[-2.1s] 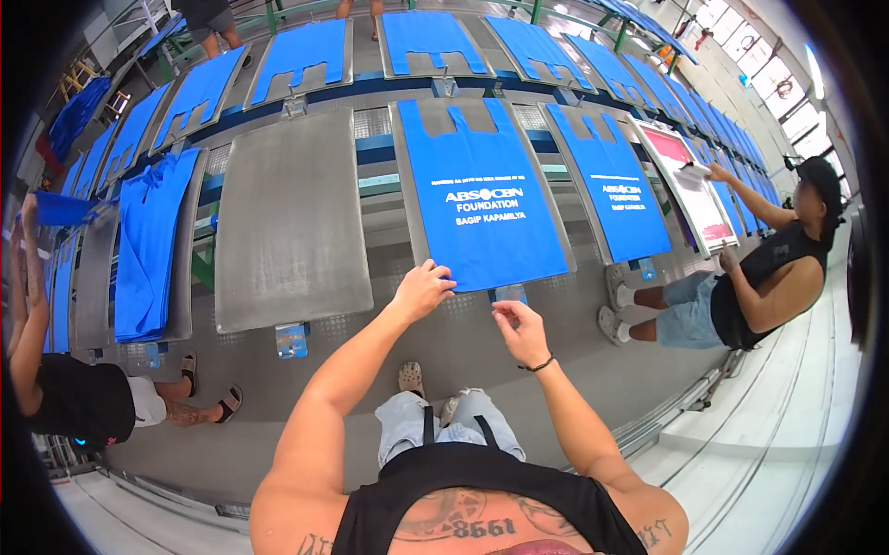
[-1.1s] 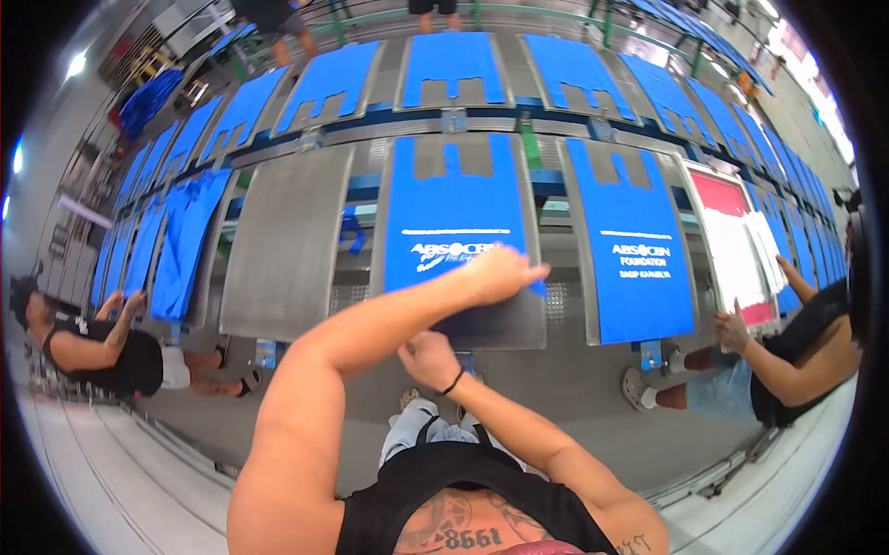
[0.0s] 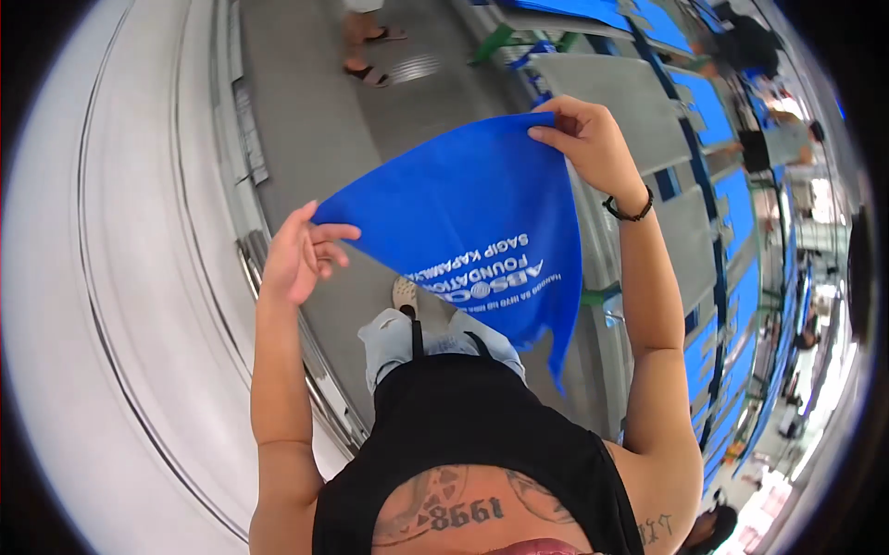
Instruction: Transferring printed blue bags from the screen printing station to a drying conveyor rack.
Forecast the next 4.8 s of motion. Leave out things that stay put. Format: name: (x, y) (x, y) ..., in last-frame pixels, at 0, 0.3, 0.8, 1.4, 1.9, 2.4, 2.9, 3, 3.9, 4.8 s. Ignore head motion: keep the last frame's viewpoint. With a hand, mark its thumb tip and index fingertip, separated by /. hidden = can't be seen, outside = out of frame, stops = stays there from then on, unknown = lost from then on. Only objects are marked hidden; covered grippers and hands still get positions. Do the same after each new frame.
blue printed tote bag: (479, 229) (420, 236) (449, 217) (473, 206) (473, 218) (521, 226) (494, 224) (496, 226) (473, 235) (473, 235)
left hand: (303, 209)/(320, 207) (343, 233)/(339, 228) (395, 198)/(393, 195) (451, 164)/(452, 157) (474, 160)/(473, 157) (435, 212)/(437, 200) (369, 273)/(372, 265) (368, 282)/(371, 274) (341, 310)/(343, 294) (319, 331)/(318, 326)
right hand: (535, 134)/(532, 122) (494, 169)/(496, 161) (516, 205)/(518, 203) (548, 196)/(550, 194) (552, 223)/(553, 230) (567, 238)/(574, 244) (521, 254)/(538, 248) (522, 253)/(539, 248) (509, 272)/(530, 259) (298, 331)/(311, 324)

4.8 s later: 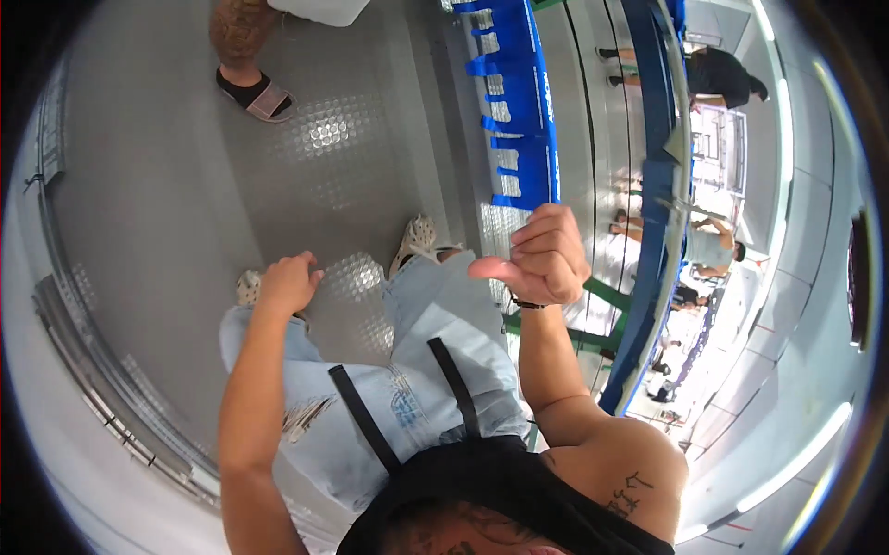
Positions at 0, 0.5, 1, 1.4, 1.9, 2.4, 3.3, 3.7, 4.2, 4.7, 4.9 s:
blue printed tote bag: (616, 422) (616, 422) (616, 422) (616, 422) (620, 411) (622, 408) (686, 514) (478, 510) (400, 442) (413, 416) (440, 375)
left hand: (318, 274)/(311, 261) (349, 318)/(345, 310) (557, 434)/(557, 424) (570, 426)/(579, 423) (615, 439)/(618, 435) (595, 454)/(593, 456) outside/(686, 540) outside (452, 434)/(467, 403) (453, 470)/(478, 462) (375, 480)/(395, 493)
right hand: (465, 277)/(525, 263) (514, 405)/(522, 396) (580, 470)/(573, 463) (583, 455)/(585, 447) (579, 426)/(580, 411) (587, 440)/(589, 426) (713, 508)/(734, 504) (614, 442)/(629, 420) (509, 394)/(510, 392) (527, 422)/(523, 412) (548, 427)/(545, 415)

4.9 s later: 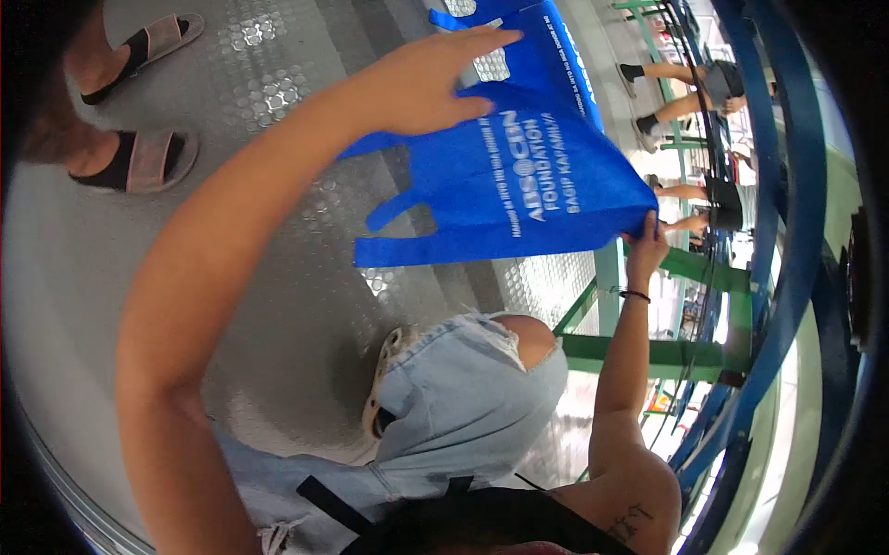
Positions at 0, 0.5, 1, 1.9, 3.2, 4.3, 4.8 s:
blue printed tote bag: (521, 180) (566, 184) (551, 187) (560, 186) (526, 156) stops
left hand: (482, 97)/(514, 37) (260, 195)/(267, 165) (268, 208)/(279, 180) (276, 207)/(286, 179) (279, 174)/(276, 156) unknown
right hand: (650, 211)/(641, 212) (664, 198)/(659, 206) (610, 213)/(621, 194) (637, 155)/(636, 151) (559, 164)/(533, 163) unknown

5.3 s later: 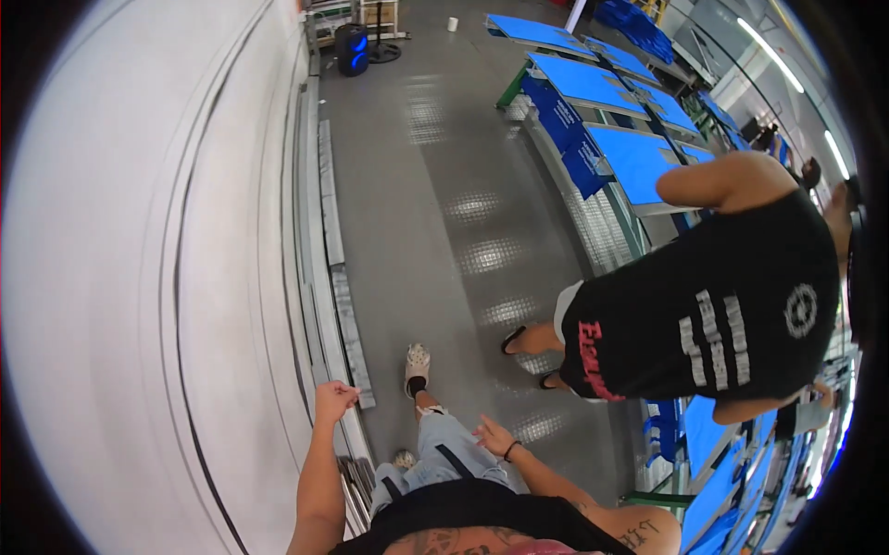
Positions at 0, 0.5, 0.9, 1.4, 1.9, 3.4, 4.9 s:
blue printed tote bag: (543, 100) (543, 100) (543, 100) (543, 100) (543, 100) (543, 100) (560, 86)
left hand: (355, 387)/(355, 395) (364, 256)/(355, 261) (381, 151)/(395, 156) (411, 85)/(416, 87) (463, 91)/(466, 93) (542, 85)/(542, 83) (558, 61)/(566, 59)
right hand: (483, 421)/(472, 428) (451, 296)/(457, 304) (457, 141)/(449, 145) (457, 87)/(460, 90) (473, 105)/(473, 106) (557, 108)/(567, 110) (585, 97)/(590, 92)

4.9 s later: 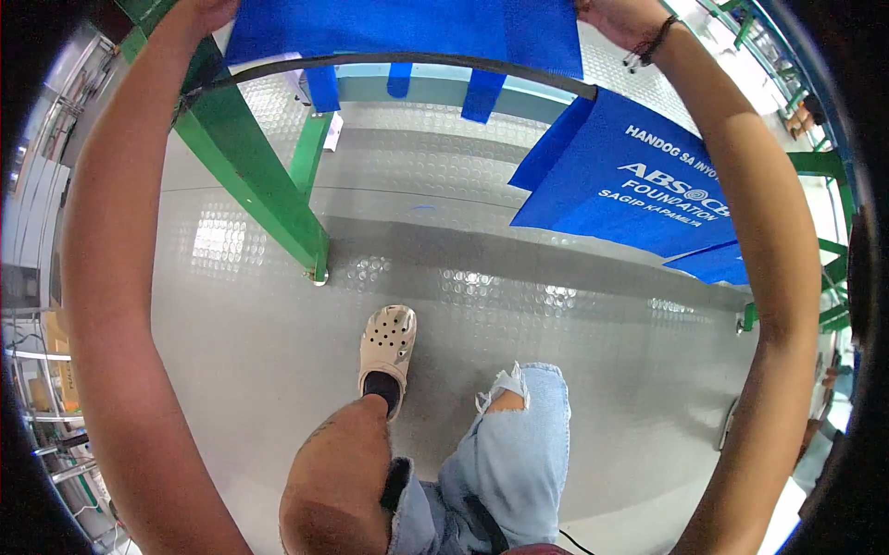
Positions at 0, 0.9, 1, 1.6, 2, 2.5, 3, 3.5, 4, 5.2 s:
blue printed tote bag: (406, 28) (446, 23) (439, 22) (461, 9) (450, 22) (432, 11) (444, 5) (450, 15) (423, 106) (449, 141)
left hand: outside outside outside outside outside outside outside outside (325, 58)/(339, 50) (491, 215)/(491, 184)
right hand: outside (582, 15)/outside (572, 12)/outside outside (539, 26)/outside (539, 14)/outside (560, 1)/outside outside (534, 91)/(527, 81) (710, 275)/(714, 263)

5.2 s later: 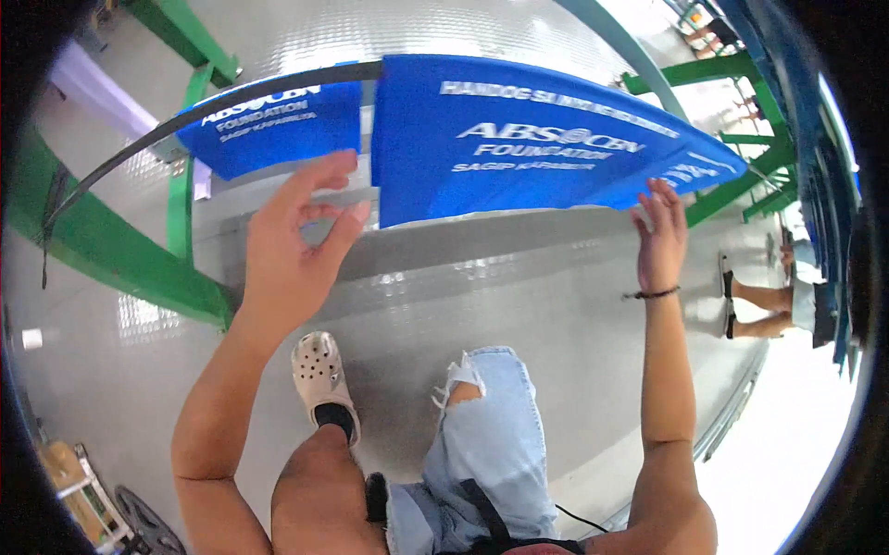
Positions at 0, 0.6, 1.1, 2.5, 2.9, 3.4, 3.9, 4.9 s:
blue printed tote bag: (521, 142) (535, 159) (520, 189) (444, 218) (445, 96) (446, 141) (448, 91) (456, 119)
left hand: (363, 205)/(353, 163) (401, 162)/(387, 160) (330, 122)/(337, 102) (267, 160)/(293, 135) (319, 47)/(323, 48) (362, 90)/(367, 99) (360, 50)/(354, 45) (465, 187)/(460, 178)
right hand: (657, 195)/(657, 182) (655, 182)/(647, 168) (670, 159)/(648, 145) (604, 155)/(578, 153) (581, 84)/(564, 80) (545, 90)/(547, 91) (543, 59)/(544, 55) (591, 247)/(585, 239)

